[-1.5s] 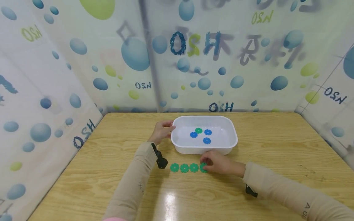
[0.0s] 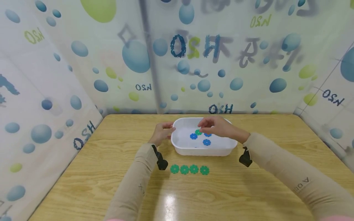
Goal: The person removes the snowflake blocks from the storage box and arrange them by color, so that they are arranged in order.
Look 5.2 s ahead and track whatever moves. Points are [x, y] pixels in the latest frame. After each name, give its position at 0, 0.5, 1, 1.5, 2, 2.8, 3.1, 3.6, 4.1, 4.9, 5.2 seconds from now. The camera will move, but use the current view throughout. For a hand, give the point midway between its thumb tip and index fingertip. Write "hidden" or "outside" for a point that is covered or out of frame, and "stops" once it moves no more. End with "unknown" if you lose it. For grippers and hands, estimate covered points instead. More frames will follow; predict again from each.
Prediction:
green snowflake block: [199, 133] [199, 133] [199, 133] [199, 133] [199, 133] [195, 137] [194, 137] [195, 138] [196, 136] [203, 131] [210, 144]
right hand: [197, 130] [196, 121] [194, 119] [191, 122] [191, 130] [191, 137] [191, 138] [192, 139] [193, 134] [200, 130] [207, 143]

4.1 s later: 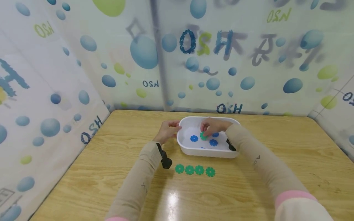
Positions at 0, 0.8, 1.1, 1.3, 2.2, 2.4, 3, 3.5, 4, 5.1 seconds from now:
green snowflake block: [204, 136] [211, 132] [218, 146] [223, 158] [223, 171] [222, 171] stops
right hand: [200, 134] [207, 131] [214, 144] [220, 156] [218, 168] [218, 168] [217, 169] [215, 151] [210, 135] [210, 143]

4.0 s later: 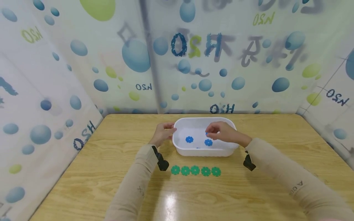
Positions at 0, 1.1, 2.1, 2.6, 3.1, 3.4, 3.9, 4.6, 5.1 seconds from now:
blue snowflake block: [209, 142] [208, 142] [208, 140] [201, 140] [186, 169] [182, 176] [177, 180] stops
right hand: [204, 135] [204, 143] [205, 140] [198, 138] [181, 165] [178, 173] [172, 177] [170, 177] [172, 174]

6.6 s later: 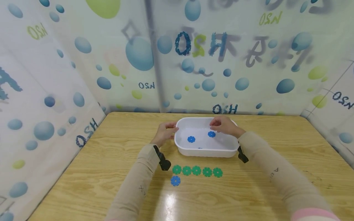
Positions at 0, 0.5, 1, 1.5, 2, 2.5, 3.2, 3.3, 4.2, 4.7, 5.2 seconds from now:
blue snowflake block: [212, 134] [212, 134] [211, 134] [211, 135] [212, 136] [212, 137] [209, 140] [207, 140] [199, 149] [194, 169] [190, 180]
right hand: [208, 127] [207, 129] [206, 134] [207, 135] [207, 137] [207, 138] [204, 139] [202, 139] [194, 147] [189, 166] [185, 177]

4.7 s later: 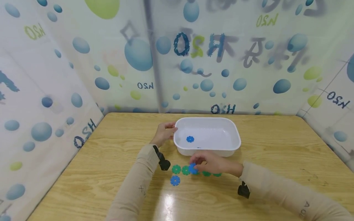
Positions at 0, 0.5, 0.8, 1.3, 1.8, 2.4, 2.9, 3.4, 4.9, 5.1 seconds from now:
blue snowflake block: [194, 168] [190, 179] [188, 180] [186, 181] stops
right hand: [189, 166] [185, 177] [184, 178] [183, 179] [184, 176] [188, 145] [185, 132] [186, 133] [186, 139] [187, 140]

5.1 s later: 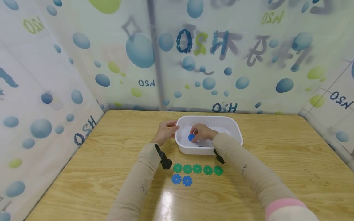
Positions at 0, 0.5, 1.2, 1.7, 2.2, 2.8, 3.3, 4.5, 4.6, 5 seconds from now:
blue snowflake block: [191, 138] [193, 138] [194, 140] [198, 155] [200, 175] [199, 179] stops
right hand: [188, 138] [191, 137] [190, 138] [195, 153] [196, 172] [196, 177] [196, 177] [205, 136] [206, 135] [205, 140]

